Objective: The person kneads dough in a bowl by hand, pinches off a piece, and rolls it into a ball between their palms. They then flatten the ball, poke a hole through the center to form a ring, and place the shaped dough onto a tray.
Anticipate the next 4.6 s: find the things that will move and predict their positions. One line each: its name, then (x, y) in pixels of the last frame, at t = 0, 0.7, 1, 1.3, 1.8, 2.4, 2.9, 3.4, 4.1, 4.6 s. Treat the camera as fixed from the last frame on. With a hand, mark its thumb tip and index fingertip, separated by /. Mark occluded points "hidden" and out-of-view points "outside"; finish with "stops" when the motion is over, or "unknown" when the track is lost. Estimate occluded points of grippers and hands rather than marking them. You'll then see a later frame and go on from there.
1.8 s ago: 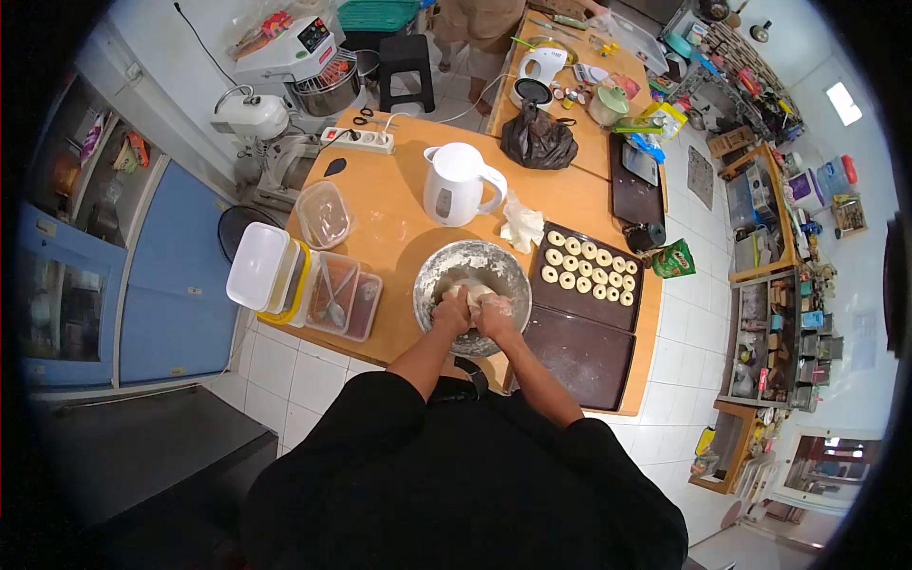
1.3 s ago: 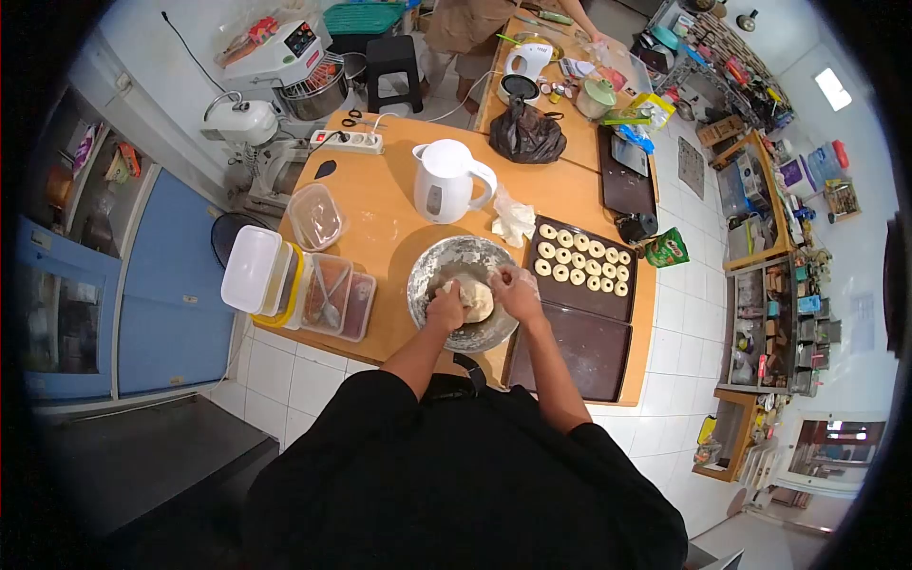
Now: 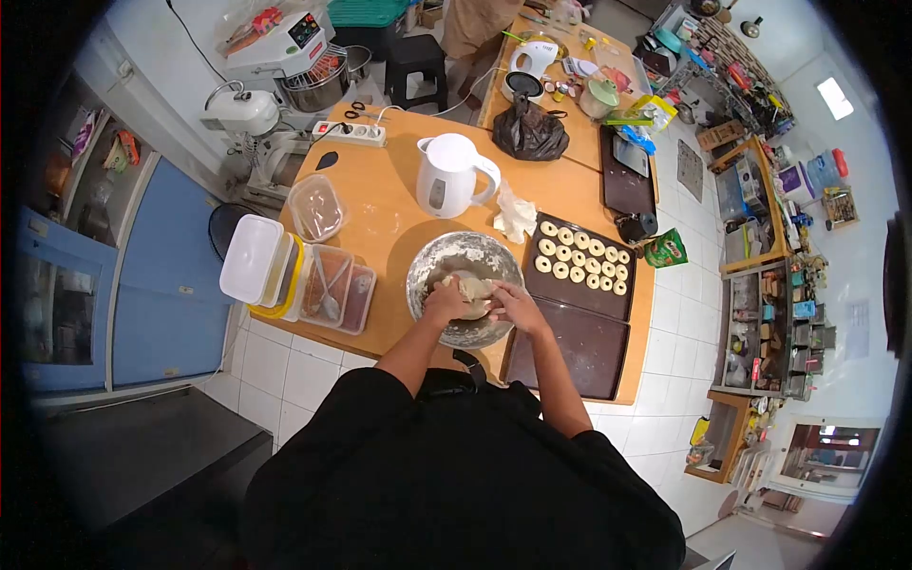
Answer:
small piece of dough: hidden hidden hidden hidden hidden hidden (471, 285) (472, 292) (478, 275) (457, 267)
left hand: (471, 300)/(452, 271) (470, 250)/(490, 257) (449, 261)/(458, 272) (459, 271)/(462, 277) (464, 303)/(476, 280) (471, 299)/(473, 274) (461, 249)/(482, 264) (469, 257)/(480, 270) (478, 251)/(485, 252) (457, 243)/(469, 253)
right hand: (492, 284)/(485, 284) (473, 283)/(476, 273) (488, 284)/(493, 277) (463, 294)/(477, 292) (467, 289)/(471, 288) (474, 296)/(473, 302) (471, 282)/(471, 275) (475, 296)/(473, 277) (500, 273)/(495, 267) (500, 268)/(490, 266)

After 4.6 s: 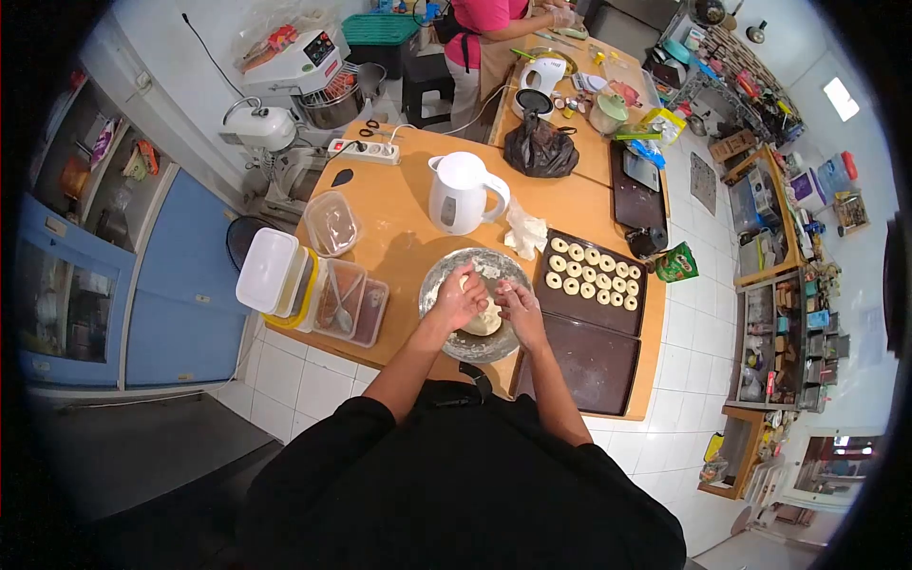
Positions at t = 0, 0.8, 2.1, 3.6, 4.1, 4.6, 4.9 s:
small piece of dough: (466, 282) hidden (481, 283) (504, 294) (487, 295) (506, 293) (504, 299)
left hand: (466, 259)/(477, 269) (467, 262)/(481, 243) (453, 249)/(483, 238) (480, 267)/(492, 228) (463, 254)/(477, 219) (471, 251)/(492, 223) (470, 255)/(494, 231)
right hand: (508, 283)/(499, 281) (468, 274)/(469, 243) (512, 262)/(526, 231) (546, 253)/(526, 217) (514, 266)/(495, 235) (544, 240)/(517, 213) (519, 266)/(500, 226)

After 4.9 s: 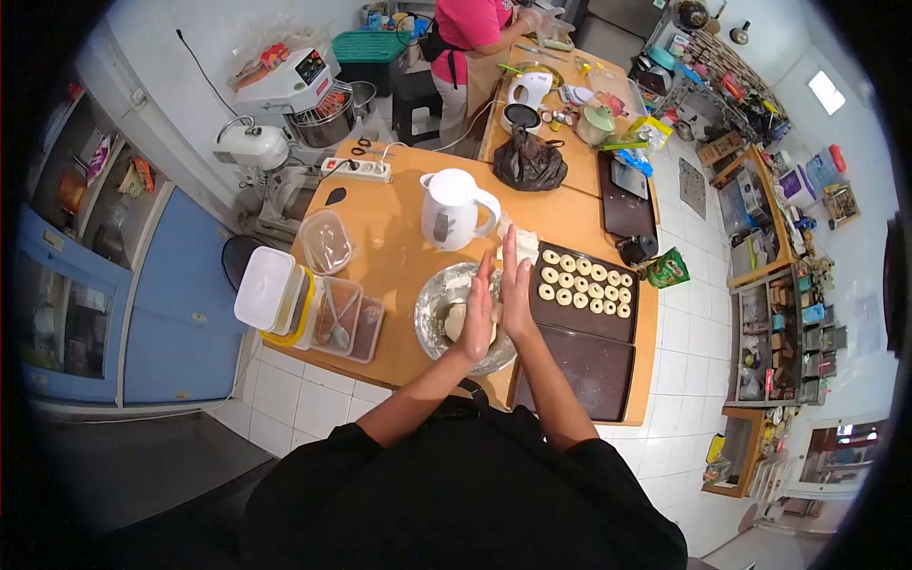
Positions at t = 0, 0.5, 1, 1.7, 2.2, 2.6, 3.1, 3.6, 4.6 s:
left hand: (462, 269)/(486, 246) (460, 254)/(474, 230) (497, 288)/(506, 241) (486, 323)/(492, 247) (470, 277)/(487, 231) (466, 257)/(487, 232) (472, 259)/(499, 238) (464, 263)/(492, 247) (474, 270)/(493, 252)
right hand: (511, 278)/(491, 240) (509, 292)/(490, 250) (544, 269)/(519, 240) (560, 279)/(537, 237) (529, 286)/(515, 238) (516, 283)/(511, 249) (528, 271)/(517, 246) unknown

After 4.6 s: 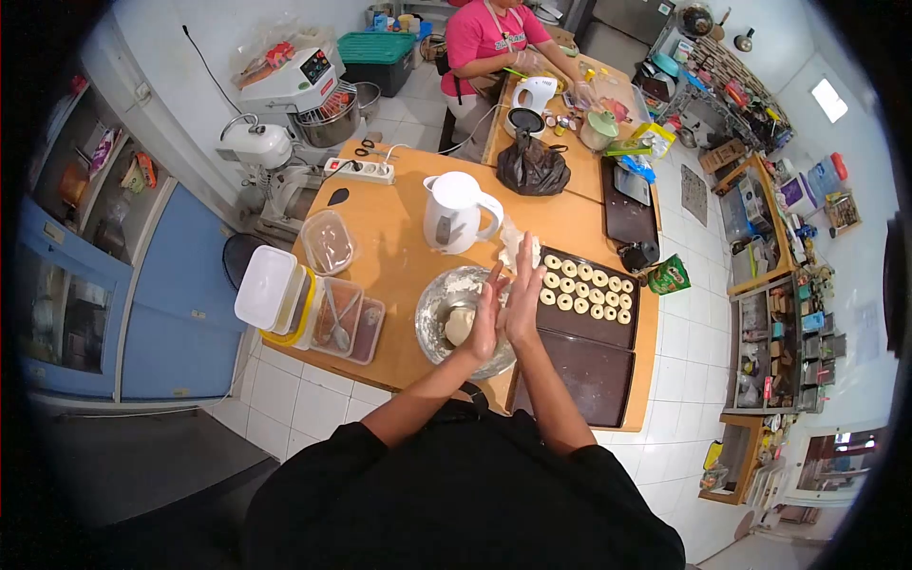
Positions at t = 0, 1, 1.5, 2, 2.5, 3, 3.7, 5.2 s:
small piece of dough: (502, 316) (507, 323) (493, 321) (483, 314) (506, 315) (500, 315) stops
left hand: (477, 274)/(496, 256) (481, 276)/(505, 260) (476, 273)/(493, 245) (460, 261)/(485, 236) (478, 277)/(502, 249) (483, 270)/(498, 240) (470, 266)/(500, 244) (480, 310)/(480, 245)
right hand: (536, 270)/(518, 237) (546, 296)/(530, 245) (541, 294)/(514, 244) (525, 283)/(505, 247) (539, 279)/(523, 241) (534, 290)/(521, 242) (508, 293)/(504, 236) (544, 275)/(524, 237)

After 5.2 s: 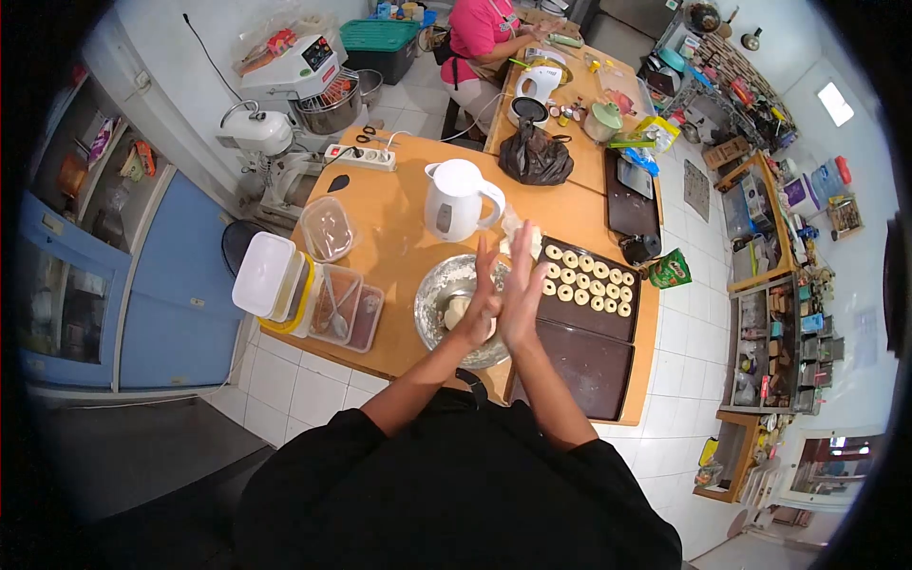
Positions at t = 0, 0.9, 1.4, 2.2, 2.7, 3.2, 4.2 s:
left hand: (480, 299)/(481, 233) (447, 251)/(491, 234) (462, 271)/(497, 240) (518, 318)/(522, 249) (511, 280)/(492, 215) (509, 288)/(504, 229) (452, 256)/(481, 229)
right hand: (547, 265)/(527, 226) (489, 315)/(493, 247) (538, 265)/(522, 236) (556, 259)/(510, 243) (559, 270)/(501, 245) (549, 268)/(519, 236) (485, 287)/(487, 235)

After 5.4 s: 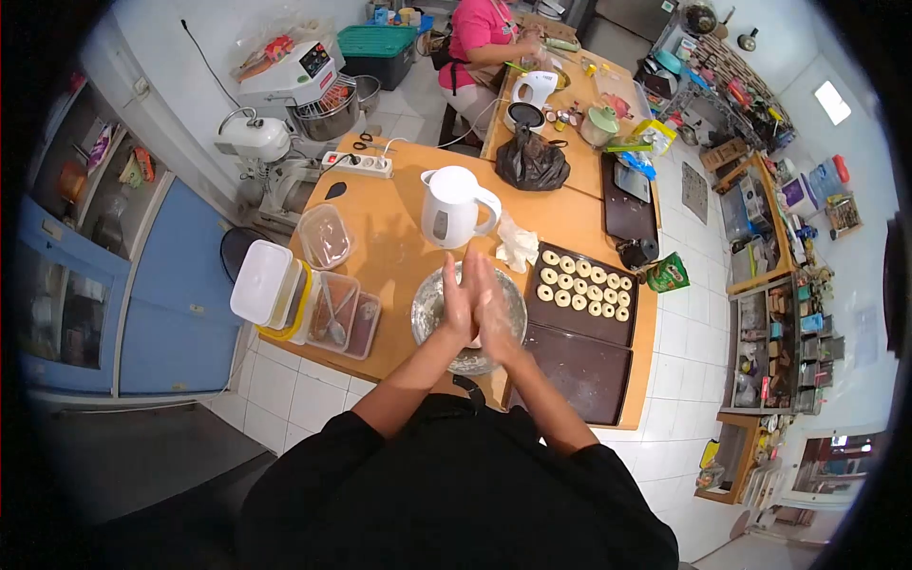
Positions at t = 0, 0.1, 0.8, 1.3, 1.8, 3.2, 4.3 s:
left hand: (450, 257)/(483, 249) (454, 262)/(488, 247) (446, 251)/(483, 236) (477, 270)/(495, 239) (474, 270)/(493, 234) (468, 263)/(492, 246) (466, 266)/(492, 248)
right hand: (485, 285)/(485, 250) (501, 269)/(496, 245) (484, 294)/(484, 250) (517, 265)/(499, 239) (529, 259)/(507, 222) (513, 269)/(511, 232) (499, 278)/(504, 243)

